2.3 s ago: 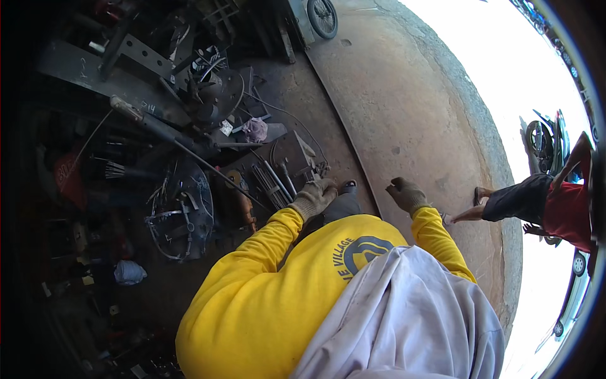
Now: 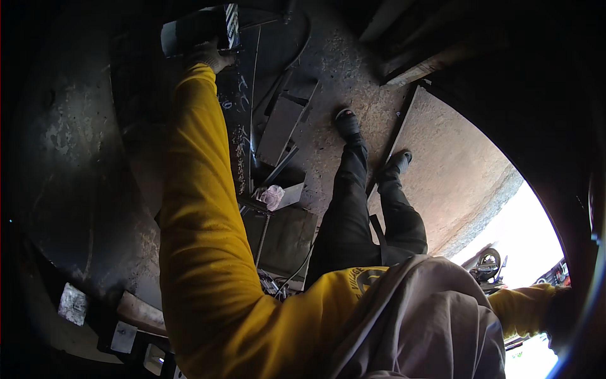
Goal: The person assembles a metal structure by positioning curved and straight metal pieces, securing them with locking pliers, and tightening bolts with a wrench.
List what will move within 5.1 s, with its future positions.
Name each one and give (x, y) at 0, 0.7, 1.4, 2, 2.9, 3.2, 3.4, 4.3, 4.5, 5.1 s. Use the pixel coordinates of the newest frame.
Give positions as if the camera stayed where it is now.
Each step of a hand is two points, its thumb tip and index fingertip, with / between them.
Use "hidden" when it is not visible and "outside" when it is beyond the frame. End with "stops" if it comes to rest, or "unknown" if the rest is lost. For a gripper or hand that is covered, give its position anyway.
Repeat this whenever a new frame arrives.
open cardboard box of short rods: (199, 30) (205, 45) (197, 47) stops
curved thin steel rod: hidden hidden hidden hidden (254, 37) (264, 55) (283, 60) (337, 120) (313, 136) (315, 74)
left hand: (233, 55)/(216, 38) (214, 54)/(211, 52) (261, 25)/(255, 16) (255, 26)/(253, 14) (233, 35)/(231, 36) (229, 73)/(233, 70) (220, 81)/(224, 76) (240, 92)/(252, 92) (306, 124)/(316, 126) (300, 144)/(296, 145)

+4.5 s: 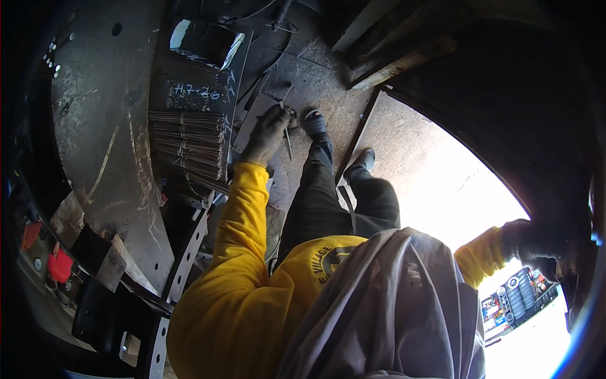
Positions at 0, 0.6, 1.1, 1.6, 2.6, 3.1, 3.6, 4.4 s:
curved thin steel rod: (287, 128) (292, 76) (296, 39) stops
straight thin steel rod: (305, 59) (305, 59) (305, 59) (276, 64) (285, 64) (293, 82) (322, 82) (216, 117)
left hand: (285, 109)/(292, 113) (275, 136)/(270, 138) (265, 119)/(258, 119) (263, 118)/(258, 120) (262, 115)/(257, 119) (260, 112)/(256, 118) stops

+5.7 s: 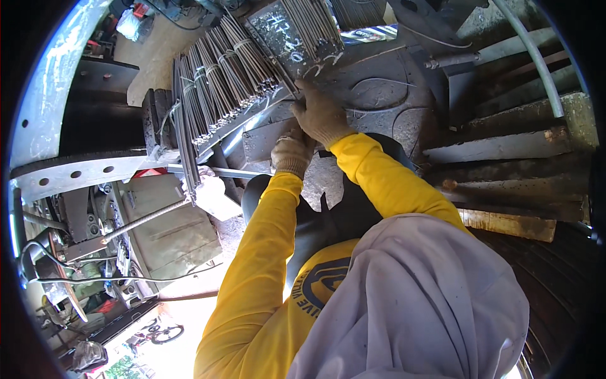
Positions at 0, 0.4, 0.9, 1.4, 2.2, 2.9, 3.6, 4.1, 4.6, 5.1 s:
curved thin steel rod: (436, 40) (436, 40) (406, 24) (423, 2) (308, 42) (309, 51) stops
curved thin steel rod: hidden hidden hidden hidden hidden hidden hidden (405, 6) (437, 29) (482, 57)
right hand: (294, 109)/(302, 84) (381, 78)/(389, 69) (424, 36)/(428, 34) (449, 26)/(451, 23) (310, 24)/(307, 26) outside outside (425, 3)/outside (479, 39)/(481, 41) (488, 95)/(485, 90)

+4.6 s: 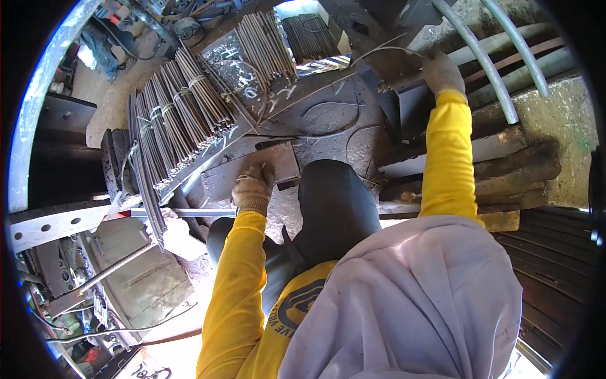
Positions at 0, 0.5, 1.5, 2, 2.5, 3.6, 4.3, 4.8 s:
curved thin steel rod: (383, 48) (429, 73) (264, 137) (251, 88) stops
left hand: (268, 166)/(258, 171) (265, 167)/(256, 171) (263, 167)/(252, 171) (261, 169)/(250, 172) (262, 164)/(257, 158) stops
right hand: (426, 54)/(428, 54) (436, 109)/(434, 104) (308, 153)/(309, 143) (345, 137)/(346, 141) (343, 98)/(346, 88) (334, 106)/(337, 99) (339, 129)/(340, 128) (345, 140)/(344, 140)

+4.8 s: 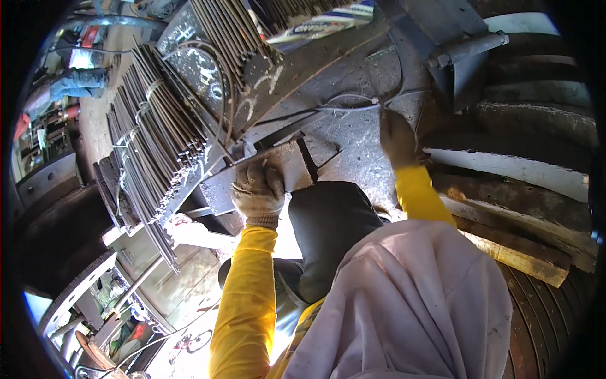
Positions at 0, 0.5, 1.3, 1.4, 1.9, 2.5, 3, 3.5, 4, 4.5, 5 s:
curved thin steel rod: (348, 95) (348, 95) (348, 95) (348, 95) (348, 95) (356, 89) (392, 83) (217, 27) (217, 92) stops
curved thin steel rod: (402, 94) (402, 94) (402, 94) (402, 94) (402, 94) (402, 94) (402, 94) (402, 94) (402, 94) (402, 94) (389, 112)
left hand: (270, 167)/(263, 161) (273, 160)/(264, 153) (276, 156)/(266, 151) (272, 159)/(262, 155) (273, 157)/(262, 152) (267, 162)/(258, 156) (272, 162)/(265, 156) (275, 157)/(266, 149) (278, 156)/(268, 150) (271, 159)/(259, 149) (268, 161)/(257, 151)
right hand: (384, 116)/(382, 113) outside outside outside (381, 81)/(374, 61) (394, 111)/(401, 102) (400, 147)/(403, 144) (293, 153)/(298, 142) (383, 139)/(386, 124) (414, 156)/(421, 154) (400, 149)/(398, 146)

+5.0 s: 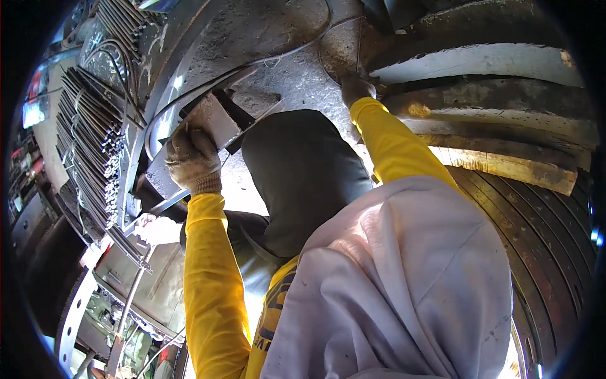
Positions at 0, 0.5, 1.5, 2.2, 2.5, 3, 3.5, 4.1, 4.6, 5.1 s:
curved thin steel rod: (320, 47) (300, 52) (301, 52) (321, 71) (321, 59) (310, 70) (126, 54) (130, 57) (140, 48) (95, 27)
straight thin steel rod: (360, 44) (360, 44) (353, 51) (342, 60) (354, 58) (254, 54) (56, 147) (77, 91) (51, 122) hidden
left hand: (197, 128)/(186, 124) (197, 129)/(186, 124) (199, 127)/(187, 123) (200, 125)/(190, 123) (202, 121)/(192, 120) (204, 123)/(195, 122) (210, 119)/(196, 118) (212, 116)/(195, 113) (212, 114)/(200, 114) (213, 137)/(212, 131)
right hand: (348, 85)/(345, 83) (325, 97)/(325, 91) (351, 80)/(359, 82) (355, 116)/(359, 108) (367, 101)/(376, 93) (402, 134)/(403, 122) (160, 59)/(159, 67) (160, 41)/(156, 42) (305, 94)/(263, 81) (151, 114)/(133, 111)

